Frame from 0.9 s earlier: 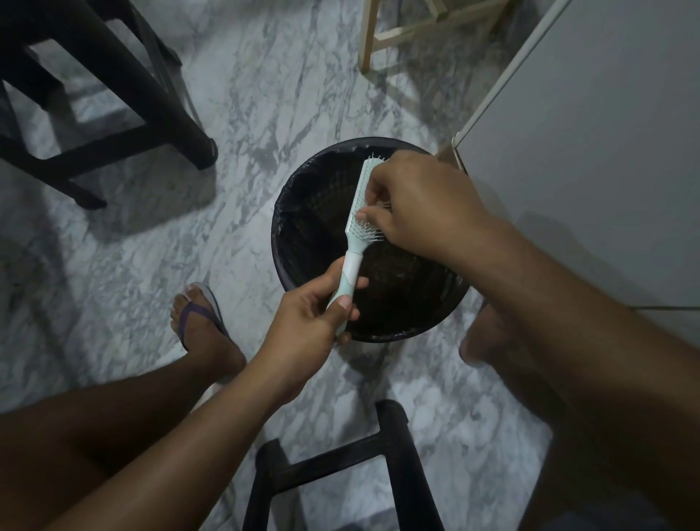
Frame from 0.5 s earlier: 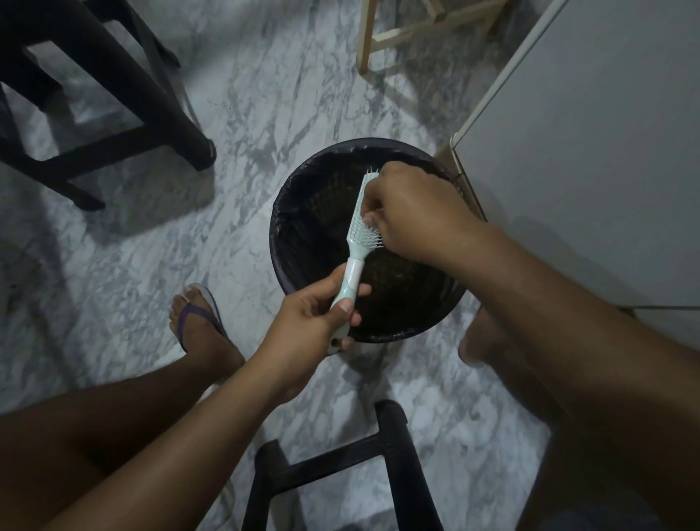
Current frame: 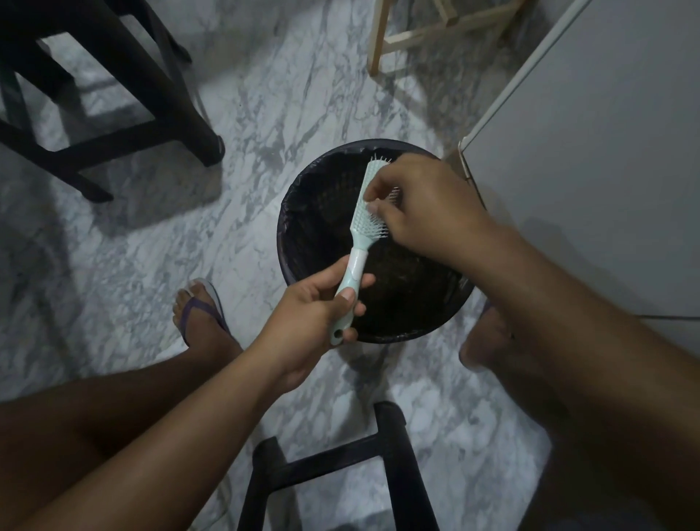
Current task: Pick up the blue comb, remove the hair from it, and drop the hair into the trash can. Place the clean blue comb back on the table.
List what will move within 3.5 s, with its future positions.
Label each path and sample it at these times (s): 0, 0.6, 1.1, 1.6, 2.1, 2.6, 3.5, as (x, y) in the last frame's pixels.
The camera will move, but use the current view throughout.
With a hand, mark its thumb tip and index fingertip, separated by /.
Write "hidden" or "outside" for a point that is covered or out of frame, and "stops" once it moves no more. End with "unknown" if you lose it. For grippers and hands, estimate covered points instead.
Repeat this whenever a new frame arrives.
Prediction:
light blue hairbrush: (360, 247) (354, 251) (364, 258) (375, 228) hidden hidden hidden
left hand: (352, 295)/(361, 258) (346, 292)/(356, 260) (356, 291)/(368, 267) (364, 263)/(373, 240) unknown
right hand: (368, 203)/(367, 200) (432, 143)/(421, 135) (385, 208)/(394, 194) (398, 180)/(403, 166) unknown

